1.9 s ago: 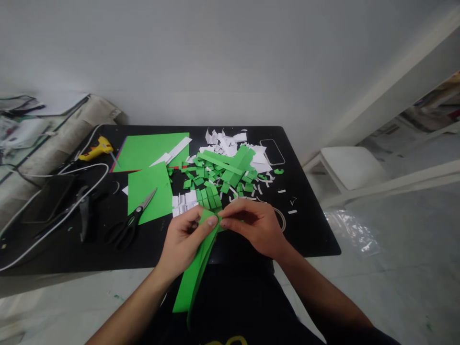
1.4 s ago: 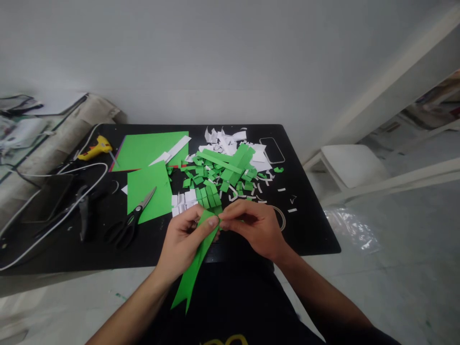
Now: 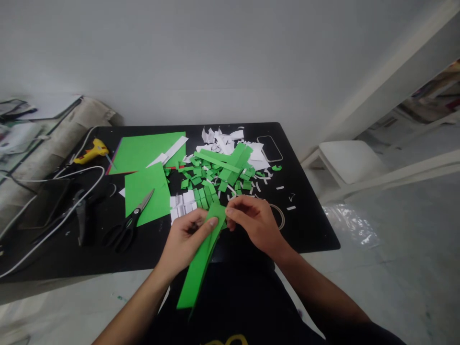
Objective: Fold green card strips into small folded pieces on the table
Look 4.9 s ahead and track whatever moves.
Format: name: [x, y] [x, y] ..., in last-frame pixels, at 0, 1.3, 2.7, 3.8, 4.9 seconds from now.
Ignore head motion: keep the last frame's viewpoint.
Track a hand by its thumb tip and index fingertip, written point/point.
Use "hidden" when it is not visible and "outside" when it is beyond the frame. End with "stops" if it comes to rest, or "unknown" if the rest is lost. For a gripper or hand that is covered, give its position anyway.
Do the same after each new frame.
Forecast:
long green card strip: [201, 257] [219, 230] [249, 258] [253, 264] [254, 263]
left hand: [218, 218]/[212, 231] [197, 217]/[190, 222] [221, 225]/[219, 240] [213, 231]/[218, 224] [216, 223]/[215, 234]
right hand: [222, 210]/[227, 216] [251, 255]/[255, 250] [219, 234]/[226, 240] [216, 232]/[218, 235] [215, 233]/[220, 239]

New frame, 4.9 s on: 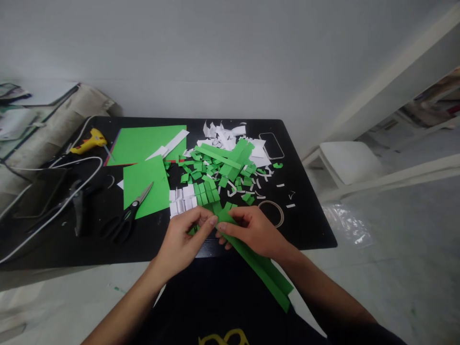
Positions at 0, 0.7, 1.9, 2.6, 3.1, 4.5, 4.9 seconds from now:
long green card strip: [253, 259] [255, 260] [223, 232] [216, 236] [219, 232] [219, 237] [219, 236]
left hand: [215, 218]/[214, 229] [216, 217]/[214, 227] [206, 213]/[201, 224] [201, 240]/[202, 233] [205, 243]/[215, 236] [217, 254]/[227, 244] [216, 255]/[225, 244]
right hand: [215, 227]/[219, 234] [213, 231]/[218, 242] [217, 239]/[223, 246] [241, 235]/[232, 234] [237, 242]/[226, 238] [234, 250]/[224, 248] [236, 249]/[228, 246]

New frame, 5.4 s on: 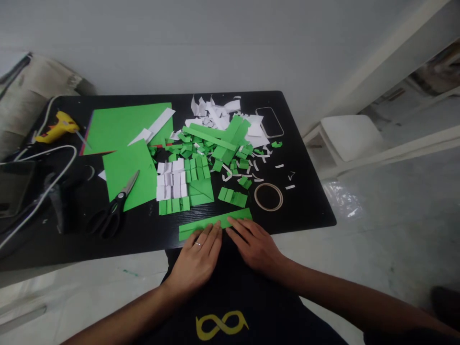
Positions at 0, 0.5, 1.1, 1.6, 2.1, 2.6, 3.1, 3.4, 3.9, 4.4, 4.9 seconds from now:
long green card strip: [215, 222] [216, 223] [216, 223] [217, 221] [213, 223] [220, 232] [218, 229] [229, 245] [221, 235] [195, 216] [198, 228]
left hand: [212, 245]/[221, 231] [212, 241]/[228, 222] [203, 246]/[209, 226] [194, 244]/[206, 227] [171, 249]/[184, 230] [190, 247]/[196, 230] [181, 225]/[187, 217] [201, 227]/[205, 221] [202, 213]/[207, 203] [203, 205]/[204, 205] [203, 209]/[206, 224]
right hand: [237, 238]/[228, 228] [249, 238]/[247, 222] [241, 239]/[236, 221] [230, 240]/[220, 231] [245, 234]/[237, 226] [251, 235]/[241, 236] [248, 221]/[242, 220] [216, 236]/[211, 230] [203, 214]/[208, 206] [203, 210]/[206, 203] [205, 205]/[208, 199]

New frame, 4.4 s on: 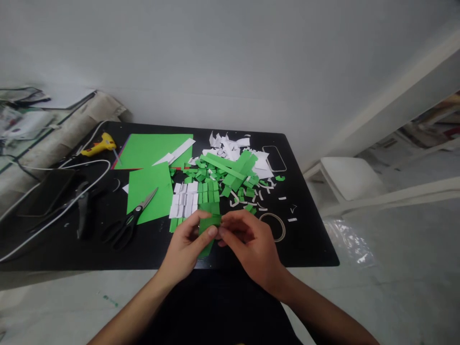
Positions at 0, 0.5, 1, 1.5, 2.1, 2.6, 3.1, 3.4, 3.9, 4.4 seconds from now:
long green card strip: [208, 235] [211, 246] [205, 262] [203, 267] [200, 266] [211, 239] [218, 230] [219, 230] [210, 255] [206, 260]
left hand: [217, 226]/[216, 226] [217, 229]/[215, 245] [211, 227]/[223, 238] [213, 232]/[219, 242] [220, 231]/[220, 245] [220, 234]/[214, 252] [219, 231]/[222, 240] stops
right hand: [217, 231]/[219, 224] [220, 226]/[222, 221] [226, 218]/[226, 216] [220, 228]/[223, 216] [221, 225]/[222, 221] [227, 222]/[221, 220] [222, 227]/[225, 221] [219, 230]/[227, 225] [222, 234]/[224, 227] [221, 238]/[223, 230]

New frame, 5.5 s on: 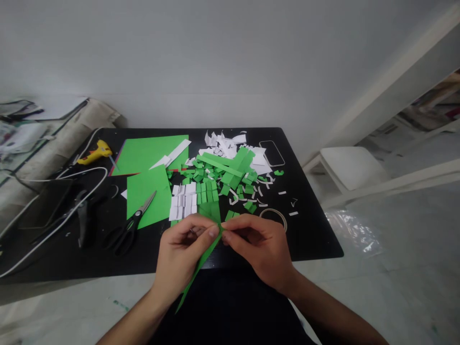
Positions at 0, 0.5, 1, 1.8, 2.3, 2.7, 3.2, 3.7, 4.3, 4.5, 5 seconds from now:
long green card strip: [203, 261] [200, 263] [201, 266] [200, 273] [216, 239] [221, 233] [223, 232] [210, 238] [217, 234] stops
left hand: [218, 226]/[219, 233] [215, 223]/[213, 231] [218, 222]/[216, 229] [218, 231]/[218, 237] [219, 235]/[221, 237] [219, 234]/[222, 239] [216, 241]/[226, 233] [214, 238]/[220, 234] [214, 234]/[217, 238] [214, 236]/[218, 238] [204, 243]/[203, 242]
right hand: [222, 237]/[220, 230] [220, 235]/[218, 227] [219, 231]/[218, 226] [220, 230]/[224, 222] [220, 224]/[224, 225] [218, 227]/[224, 227] [222, 222]/[225, 225] [220, 224]/[224, 227] [219, 229]/[222, 231] [216, 234]/[220, 233] [231, 227]/[235, 232]

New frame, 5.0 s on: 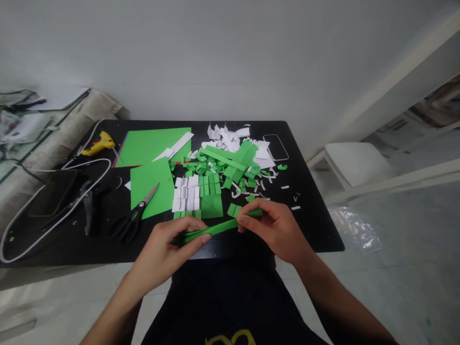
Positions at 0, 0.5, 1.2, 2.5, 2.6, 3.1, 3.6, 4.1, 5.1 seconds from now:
long green card strip: [221, 227] [217, 238] [217, 234] [226, 236] [226, 236] [220, 233] [223, 236] [222, 236] [215, 232]
left hand: [207, 234]/[206, 233] [209, 240]/[209, 236] [208, 234]/[210, 232] [209, 223]/[210, 230] [208, 223]/[210, 232] [208, 227]/[212, 235] [211, 229]/[212, 239] [212, 230]/[214, 243] [205, 225]/[210, 231]
right hand: [234, 218]/[238, 223] [224, 241]/[222, 249] [222, 237]/[226, 254] [215, 220]/[212, 227] [214, 220]/[213, 228] [213, 223]/[215, 229] [211, 227]/[215, 229] [215, 224]/[216, 232] [214, 234]/[207, 235]

